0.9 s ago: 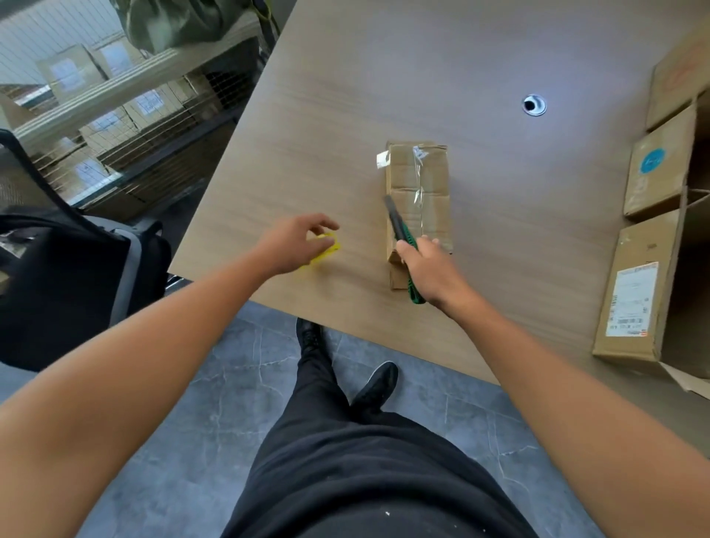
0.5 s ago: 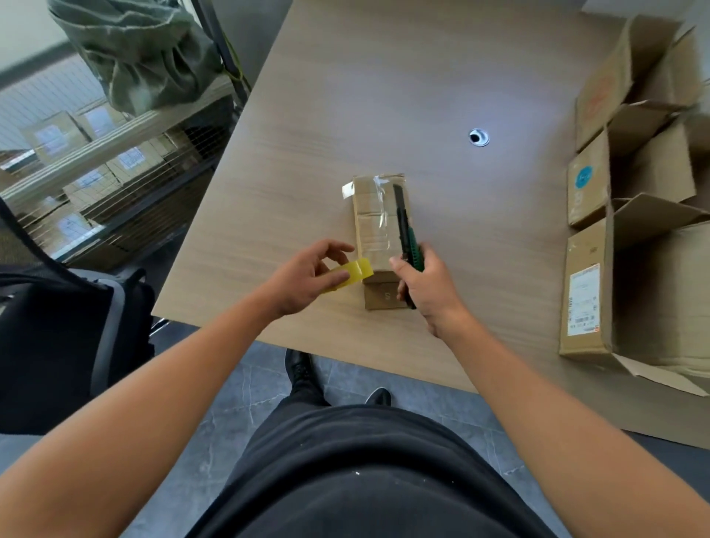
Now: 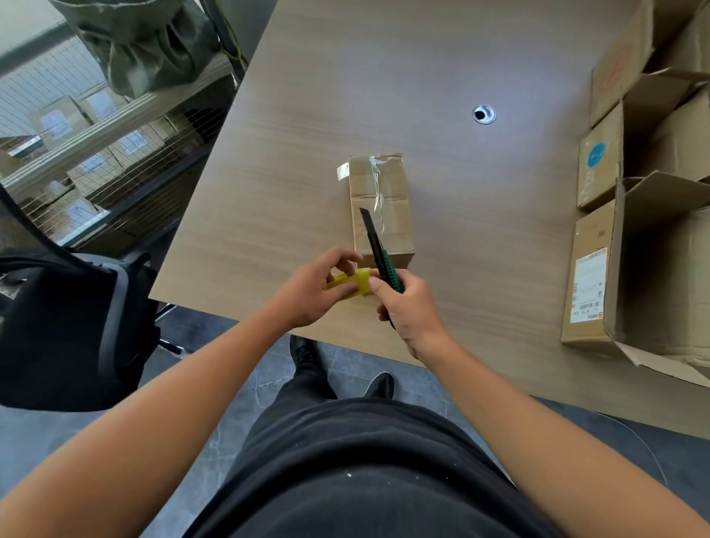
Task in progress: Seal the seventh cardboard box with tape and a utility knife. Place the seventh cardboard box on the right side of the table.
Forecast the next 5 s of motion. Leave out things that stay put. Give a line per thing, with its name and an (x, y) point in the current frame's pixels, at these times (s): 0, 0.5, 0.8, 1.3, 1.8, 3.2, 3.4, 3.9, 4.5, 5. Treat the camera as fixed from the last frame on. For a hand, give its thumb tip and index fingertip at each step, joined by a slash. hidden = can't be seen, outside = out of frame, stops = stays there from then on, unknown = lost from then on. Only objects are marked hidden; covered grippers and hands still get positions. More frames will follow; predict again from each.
yellow tape roll: (353, 283) (327, 285) (290, 252) (312, 264) (299, 269) (198, 251) (199, 250) (205, 260) stops
green utility knife: (382, 262) (440, 229) (460, 220) (429, 232) (364, 248) (286, 261) (278, 243) stops
left hand: (356, 285)/(362, 260) (349, 261)/(336, 251) (328, 238)/(322, 241) (352, 247)/(333, 249) (336, 247)/(332, 247) (224, 257)/(237, 261) (229, 252)/(239, 252) (251, 248)/(251, 234) (374, 218)/(349, 204) (374, 162)/(357, 143)
right hand: (370, 278)/(370, 277) (412, 251)/(418, 252) (437, 236)/(443, 236) (416, 240)/(420, 242) (363, 253)/(380, 260) (282, 273)/(298, 274) (277, 259)/(293, 246) (289, 249)/(309, 227) (386, 234)/(412, 208) (390, 233)/(412, 205)

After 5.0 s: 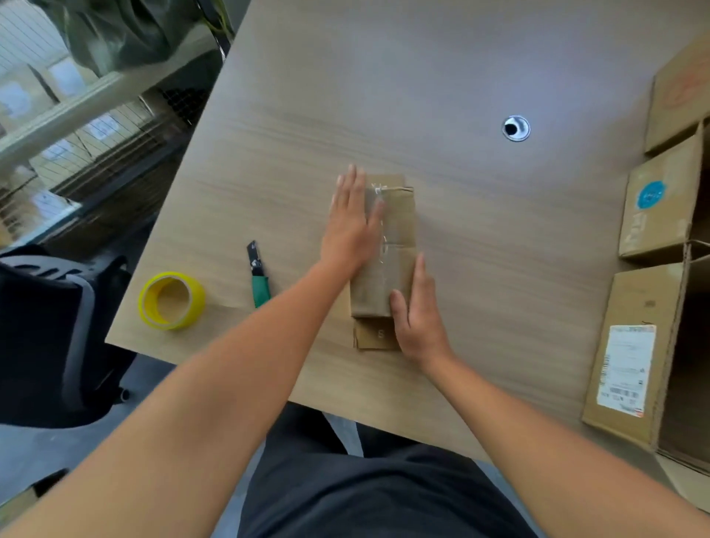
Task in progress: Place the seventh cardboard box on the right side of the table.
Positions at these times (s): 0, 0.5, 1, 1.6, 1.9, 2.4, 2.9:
small brown cardboard box: (384, 255) (387, 249) (407, 245) (365, 259) (377, 297) (377, 296) (393, 296)
left hand: (378, 201)/(358, 172) (372, 194)/(350, 181) (372, 181)/(373, 185) (336, 261)/(337, 219) (321, 322)/(344, 306) (329, 303)/(335, 281) (347, 310)/(345, 276)
right hand: (393, 290)/(421, 254) (398, 197)/(411, 179) (404, 161)/(407, 156) (404, 268)/(420, 237) (397, 313)/(384, 295) (390, 305)/(434, 292) (414, 342)/(452, 317)

